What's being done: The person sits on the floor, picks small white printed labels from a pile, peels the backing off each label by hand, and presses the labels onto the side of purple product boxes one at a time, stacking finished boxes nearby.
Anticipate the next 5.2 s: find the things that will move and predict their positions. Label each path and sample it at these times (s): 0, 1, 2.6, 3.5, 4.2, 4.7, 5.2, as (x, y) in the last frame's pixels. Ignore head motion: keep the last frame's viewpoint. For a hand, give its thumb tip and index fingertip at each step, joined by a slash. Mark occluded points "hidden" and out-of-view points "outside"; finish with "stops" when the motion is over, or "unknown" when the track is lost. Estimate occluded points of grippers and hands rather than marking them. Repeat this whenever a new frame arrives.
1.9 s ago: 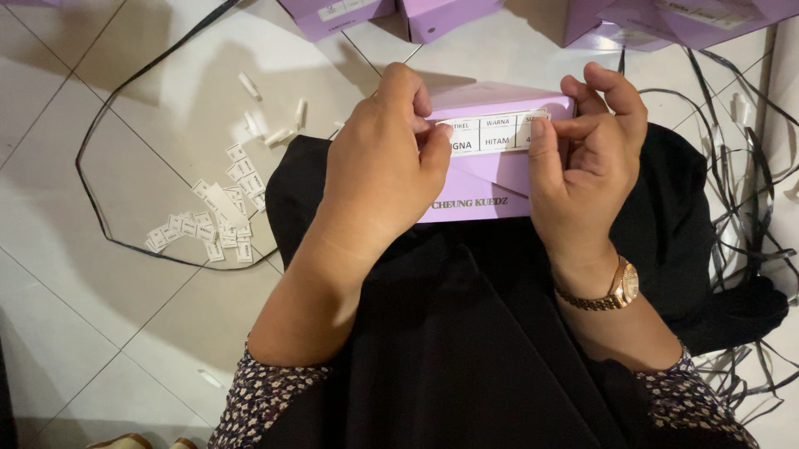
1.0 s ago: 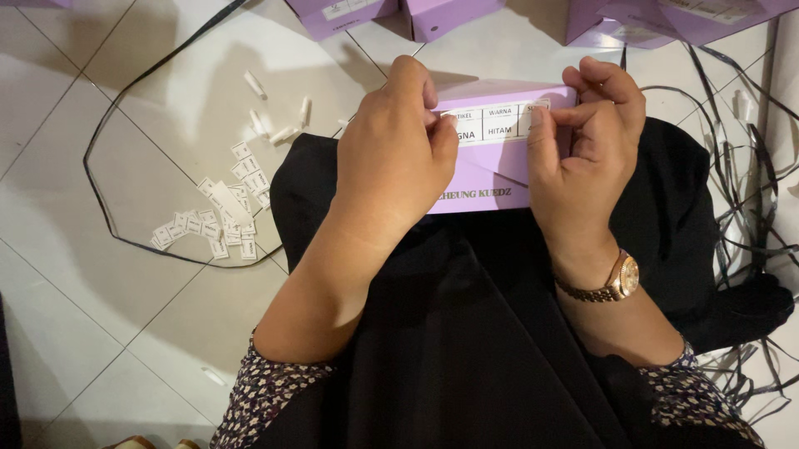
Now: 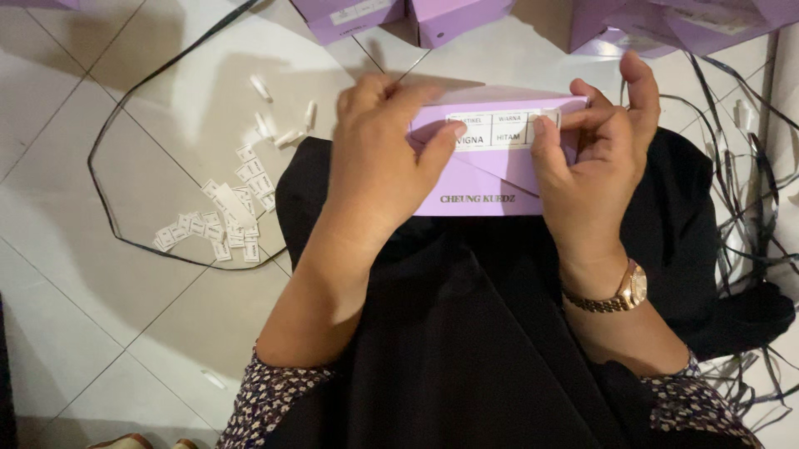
left hand: (454, 134)/(429, 94) (475, 115)/(457, 96) (464, 135)/(445, 99) (367, 107)/(360, 97) (291, 129)/(294, 114) (277, 162)/(245, 168) (263, 156)/(249, 157)
right hand: (540, 124)/(564, 129) (561, 97)/(563, 88) (557, 93)/(545, 71) unknown

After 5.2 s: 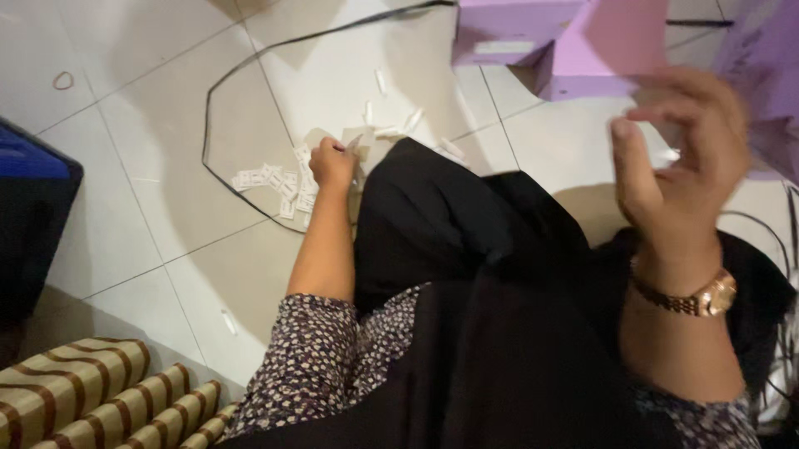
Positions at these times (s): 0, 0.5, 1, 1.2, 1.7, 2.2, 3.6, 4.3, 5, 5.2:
white printed label: (350, 147) (337, 144) (570, 142) (626, 133) (640, 142) (630, 141) (556, 151) (551, 159) (558, 151) (579, 131)
curled white backing paper: hidden hidden hidden hidden hidden hidden hidden hidden (529, 172) (465, 162)
left hand: (353, 146)/(341, 143) (328, 126)/(326, 114) (542, 153)/(539, 149) (564, 171)/(571, 143) (550, 182)/(560, 175) (551, 178)/(558, 176) (543, 170)/(547, 168) (544, 168)/(542, 163) (533, 172)/(532, 169) (495, 160)/(494, 159)
right hand: (611, 130)/(628, 127) outside/(475, 420) (565, 151)/(579, 119) (635, 128)/(629, 125) (660, 135)/(655, 138) (645, 131)/(642, 136) (571, 174)/(580, 159) (563, 172)/(574, 166) (595, 144)/(589, 147) (660, 112)/(650, 121)

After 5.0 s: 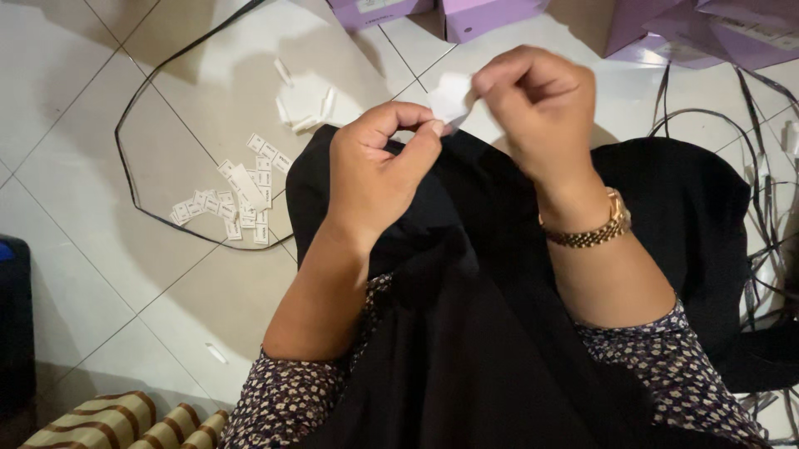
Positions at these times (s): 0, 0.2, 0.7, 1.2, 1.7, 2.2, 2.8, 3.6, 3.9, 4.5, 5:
purple product box: (492, 17) (492, 17) (492, 17) (492, 17) (492, 17) (492, 17) (500, 4) (469, 62) (374, 160) (460, 84) (467, 92)
white printed label: (454, 96) (478, 66) (532, 12) (490, 36) (426, 78) (386, 55) (392, 60) (341, 48) (353, 35) (356, 55) (300, 32)
curled white backing paper: (439, 126) (379, 132) (311, 113) (304, 37) stops
left hand: (435, 127)/(434, 124) (400, 123)/(401, 121) (330, 126)/(311, 129) (342, 101)/(320, 92) (391, 92)/(399, 102) (363, 75)/(367, 74) (348, 74)/(359, 74) (326, 71)/(341, 66) (338, 55)/(361, 51) (366, 87)/(356, 71) (328, 94)/(297, 52)
right hand: (491, 77)/(486, 83) (557, 19)/(551, 33) (578, 5)/(569, 24) (524, 28)/(513, 41) (404, 117)/(406, 113) (428, 48)/outside (485, 90)/(562, 20) (477, 130)/(545, 14) (467, 248)/(459, 132) (565, 31)/(542, 6) (499, 90)/outside

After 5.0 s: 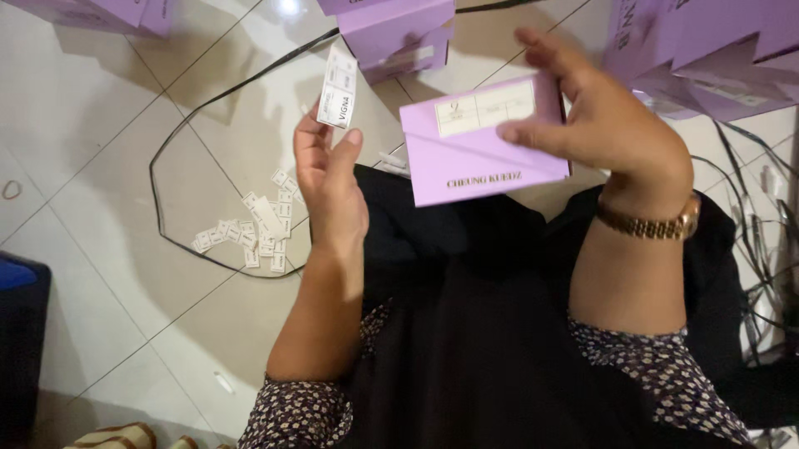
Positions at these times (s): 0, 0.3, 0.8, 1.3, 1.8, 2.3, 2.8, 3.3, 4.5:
purple product box: (484, 140) (489, 177) stops
white printed label: (337, 87) (453, 85) (465, 109) (477, 114) (488, 129) (497, 150) (498, 149) (513, 185) (516, 178)
left hand: (357, 138)/(332, 103) (397, 139)/(400, 106) (413, 144)/(422, 123) (431, 124)/(430, 113) (432, 142)/(425, 137) (442, 172)/(429, 170) (443, 156)/(430, 157) (468, 193)/(451, 193) (473, 188)/(456, 188)
right hand: (509, 138)/(520, 46) (506, 174)/(512, 69) (519, 100)/(520, 74) (526, 115)/(534, 112) (536, 130)/(542, 132) (540, 124)/(545, 138) (545, 143)/(548, 151) (551, 168)/(565, 182) (550, 163)/(566, 181)

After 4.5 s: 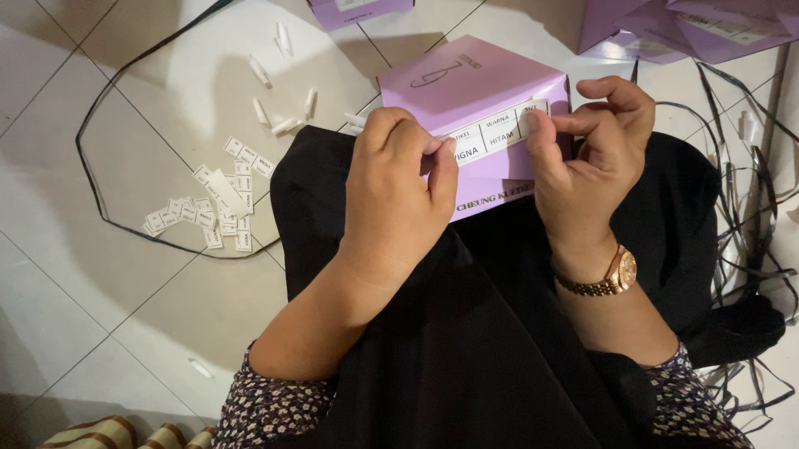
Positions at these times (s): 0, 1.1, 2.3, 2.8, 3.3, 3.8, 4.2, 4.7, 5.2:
purple product box: (481, 118) (478, 124) (474, 129) (468, 145) (536, 106) outside outside stops
white printed label: (497, 133) (495, 127) (492, 124) (482, 143) (576, 90) outside (533, 11) stops
white printed label: (250, 157) (250, 157) (250, 157) (250, 157) (250, 157) (250, 157) (250, 157) (254, 153) (285, 106)
left hand: (450, 146)/(432, 147) (452, 142)/(431, 141) (453, 140)/(451, 107) (418, 137)/(442, 113) (359, 125)/(346, 97) (369, 116)/(352, 88) (241, 144)/(233, 132) (273, 143)/(227, 132) (299, 102)/(269, 84)
right hand: (531, 115)/(548, 134) (504, 120)/(580, 65) (533, 103)/(547, 53) (484, 216)/(519, 100) (552, 183)/(629, 61) (554, 11)/outside (553, 62)/(583, 11) (519, 126)/(533, 71) (410, 136)/(413, 74)

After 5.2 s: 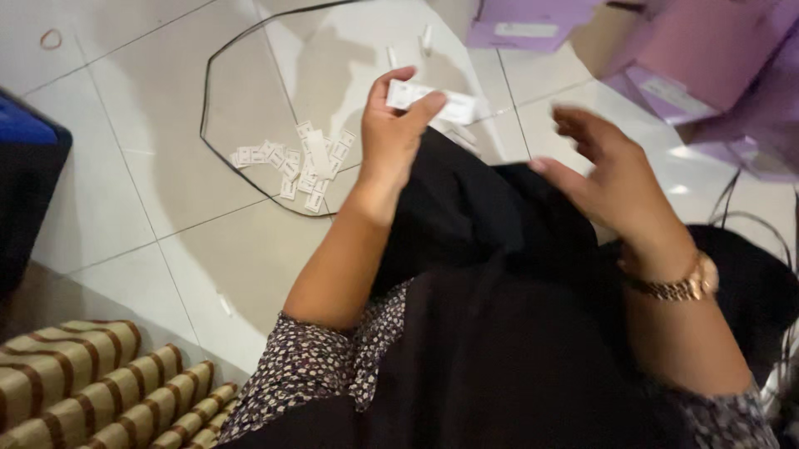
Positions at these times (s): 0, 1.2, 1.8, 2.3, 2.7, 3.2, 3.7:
white printed label: (432, 101) (719, 104) (713, 109) (691, 103) (613, 139) (624, 143) (710, 73)
curled white backing paper: hidden hidden hidden hidden hidden (572, 154) (409, 105)
left hand: (436, 101)/(413, 76) (592, 147)/(595, 114) (586, 161)/(593, 155) (579, 158)/(586, 150) (568, 151)/(570, 147) (568, 154)/(566, 151) (416, 107)/(413, 97)
right hand: (536, 169)/(560, 114) (666, 114)/(674, 120) (667, 122)/(672, 127) (661, 122)/(702, 91) (583, 163)/(601, 142) (624, 138)/(621, 138) (728, 88)/(705, 106)

